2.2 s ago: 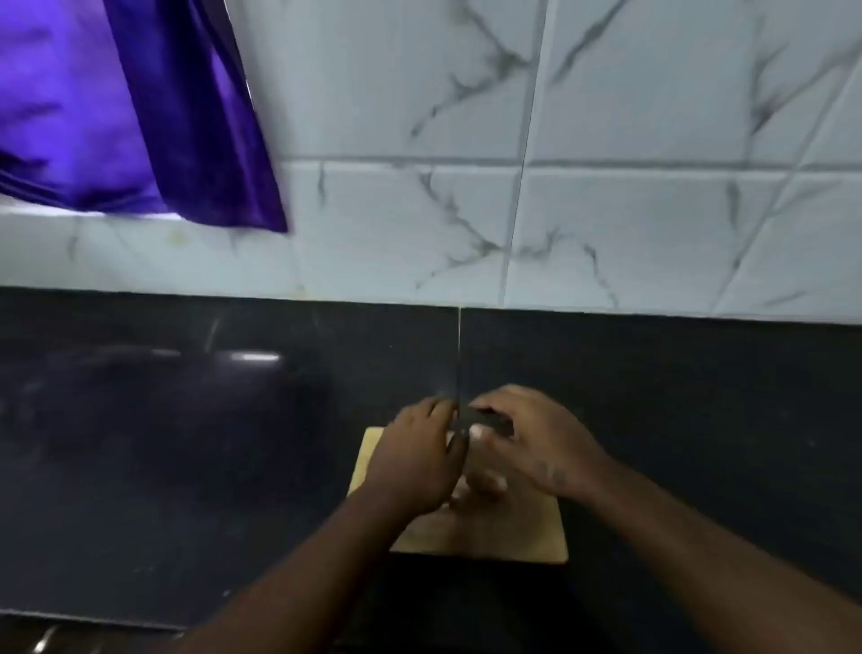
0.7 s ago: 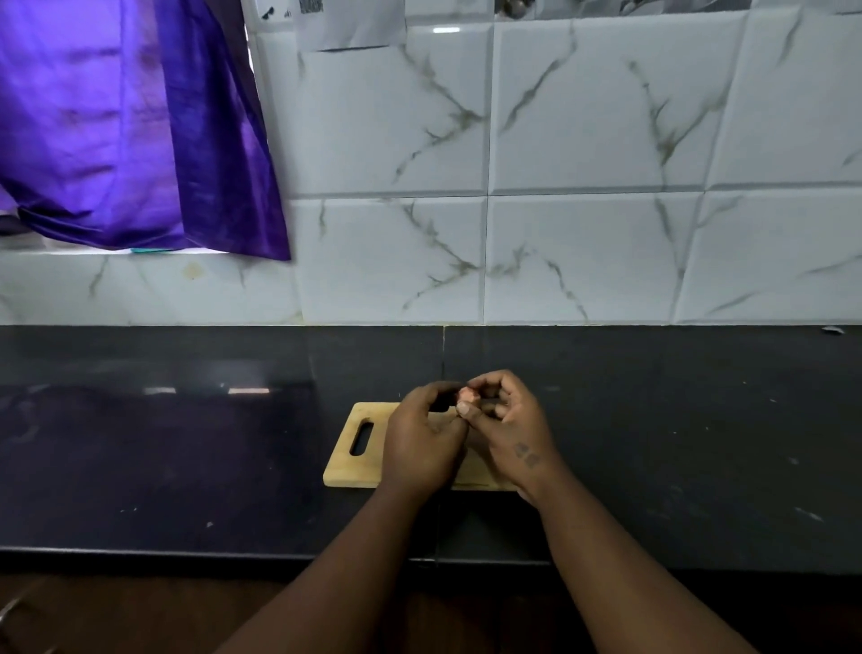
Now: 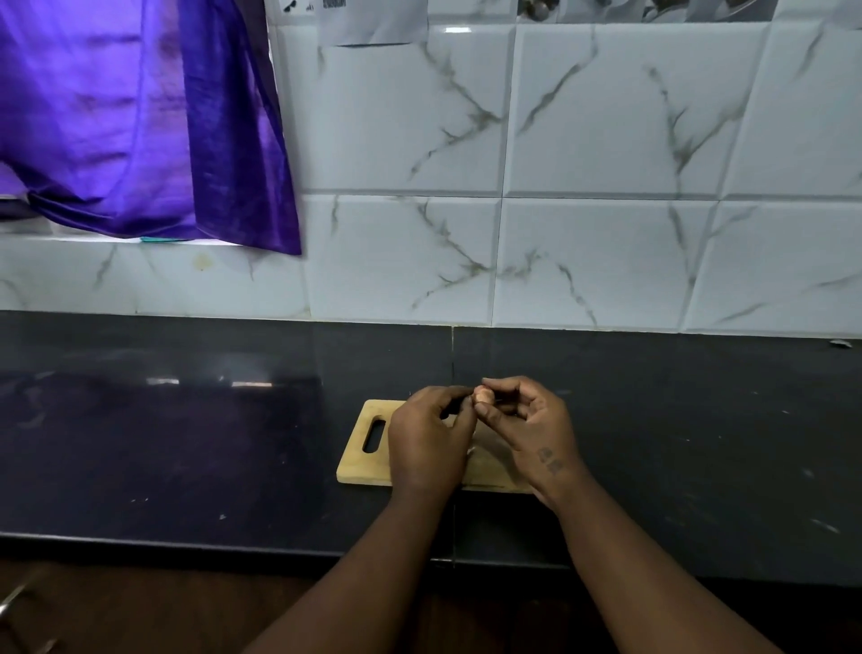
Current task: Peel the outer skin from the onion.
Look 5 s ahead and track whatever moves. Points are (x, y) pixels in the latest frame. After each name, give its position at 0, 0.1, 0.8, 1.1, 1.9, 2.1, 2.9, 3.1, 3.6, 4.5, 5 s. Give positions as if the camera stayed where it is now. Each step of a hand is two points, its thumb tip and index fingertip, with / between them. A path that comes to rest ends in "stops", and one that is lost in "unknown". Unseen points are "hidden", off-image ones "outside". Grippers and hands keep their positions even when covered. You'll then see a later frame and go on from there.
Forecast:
left hand: (471, 398)/(473, 389) (471, 399)/(471, 391) (458, 403)/(465, 398) (441, 407)/(450, 407) (463, 403)/(468, 393) (454, 399)/(462, 393) (463, 398)/(471, 390) (447, 407)/(460, 399) (469, 399)/(467, 389) (451, 409)/(460, 399) (469, 399)/(466, 389)
right hand: (476, 412)/(483, 387) (478, 412)/(483, 385) (475, 405)/(473, 383) (480, 401)/(475, 383) (473, 412)/(472, 390) (472, 410)/(470, 388) (489, 396)/(481, 385) (492, 398)/(479, 386) (484, 401)/(478, 385) (483, 405)/(476, 386) (479, 409)/(474, 387)

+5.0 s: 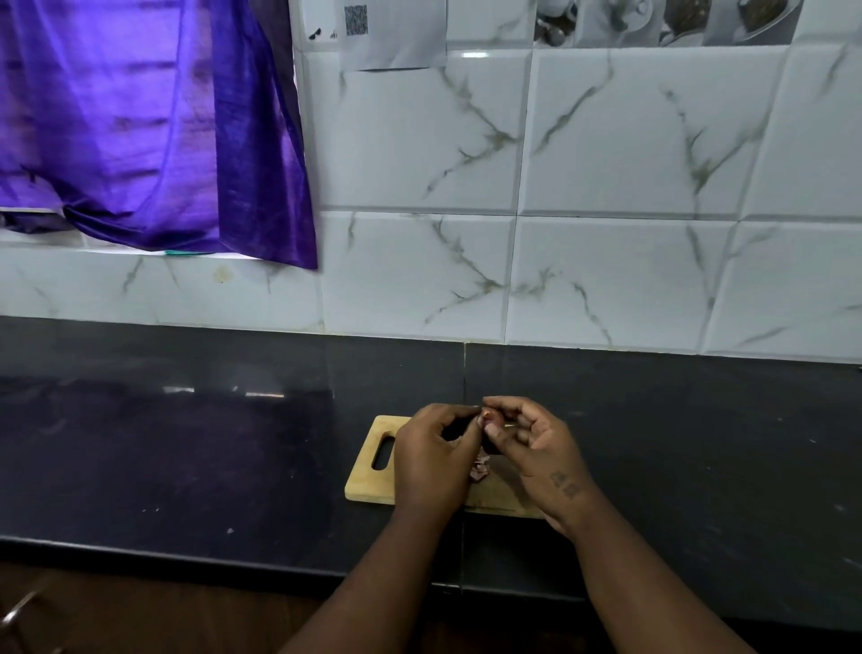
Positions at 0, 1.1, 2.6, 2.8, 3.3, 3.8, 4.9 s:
left hand: (481, 418)/(478, 408) (469, 414)/(469, 405) (474, 422)/(475, 416) (473, 420)/(469, 419) (459, 407)/(464, 427) (465, 426)/(470, 420) (479, 414)/(480, 409)

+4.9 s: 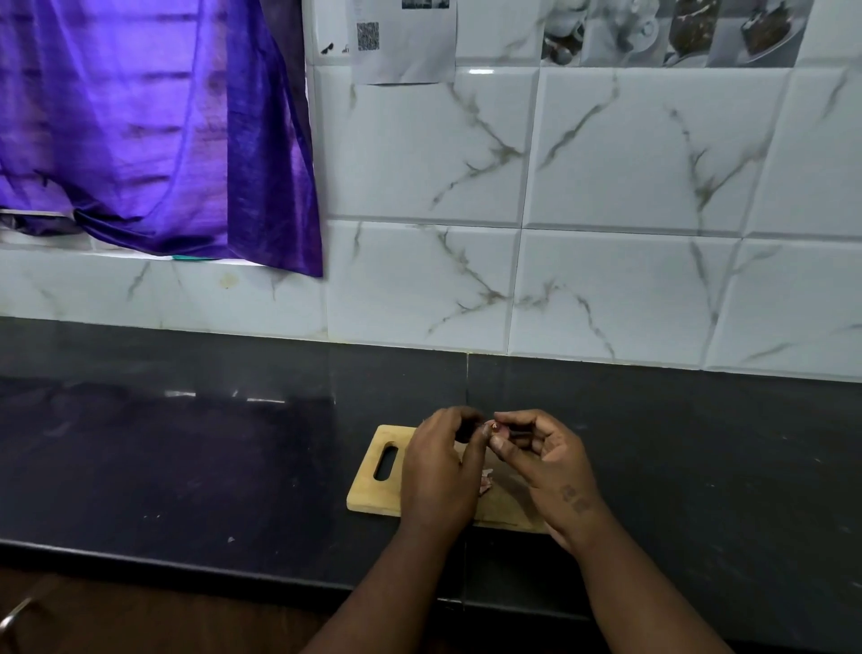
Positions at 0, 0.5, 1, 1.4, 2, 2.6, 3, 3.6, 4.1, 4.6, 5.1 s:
left hand: (484, 427)/(485, 422) (465, 427)/(469, 436) (472, 429)/(479, 416) (477, 430)/(486, 422) (481, 430)/(484, 421) (473, 430)/(478, 420) (475, 427)/(484, 438) (478, 429)/(479, 422) (476, 431)/(478, 425) (462, 435)/(460, 441) (483, 427)/(484, 425)

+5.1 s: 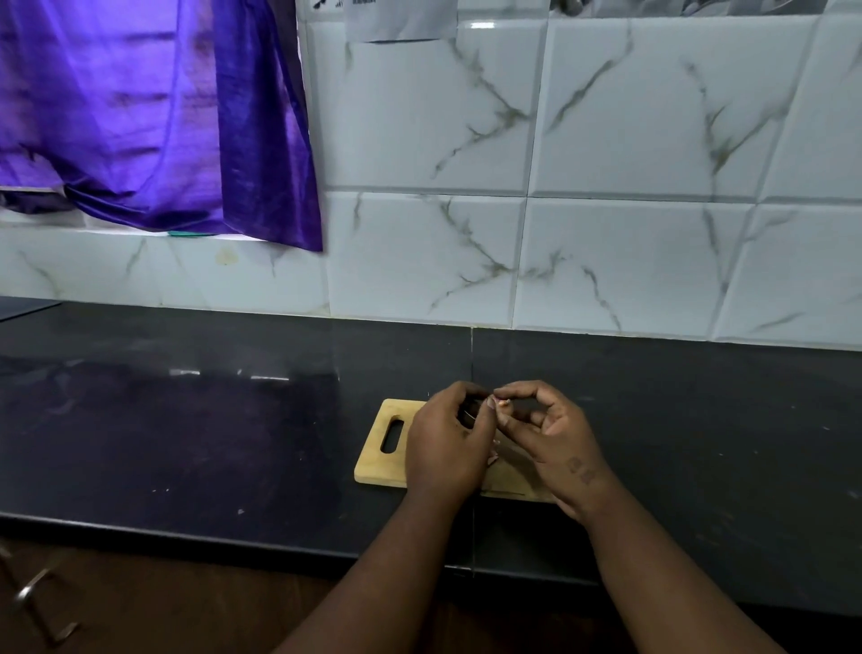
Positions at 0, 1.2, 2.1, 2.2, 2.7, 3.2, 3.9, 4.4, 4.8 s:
left hand: (492, 398)/(492, 397) (486, 398)/(486, 389) (489, 400)/(488, 393) (485, 400)/(485, 395) (489, 403)/(491, 394) (486, 402)/(488, 397) (472, 402)/(476, 404) (480, 392)/(485, 410) (488, 401)/(488, 409)

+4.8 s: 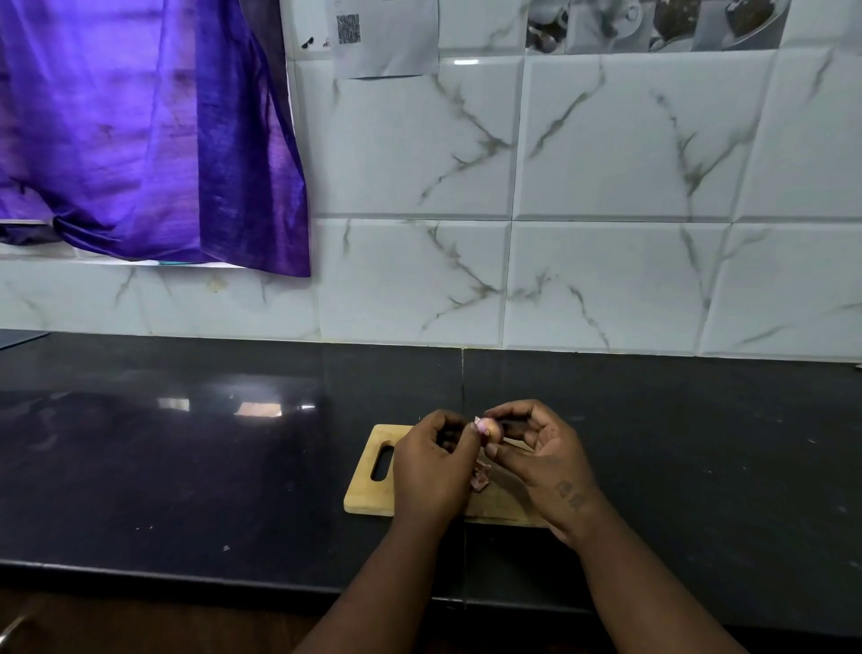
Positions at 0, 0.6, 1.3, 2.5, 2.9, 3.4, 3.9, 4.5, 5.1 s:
left hand: (475, 425)/(476, 434) (478, 430)/(480, 425) (474, 424)/(483, 418) (482, 421)/(481, 411) (483, 422)/(479, 414) (464, 424)/(468, 427) (458, 431)/(463, 429) (473, 424)/(477, 412) (474, 426)/(476, 422)
right hand: (486, 451)/(493, 420) (489, 450)/(495, 422) (489, 446)/(493, 420) (491, 437)/(493, 415) (488, 435)/(493, 417) (488, 443)/(493, 411) (498, 435)/(494, 405) stops

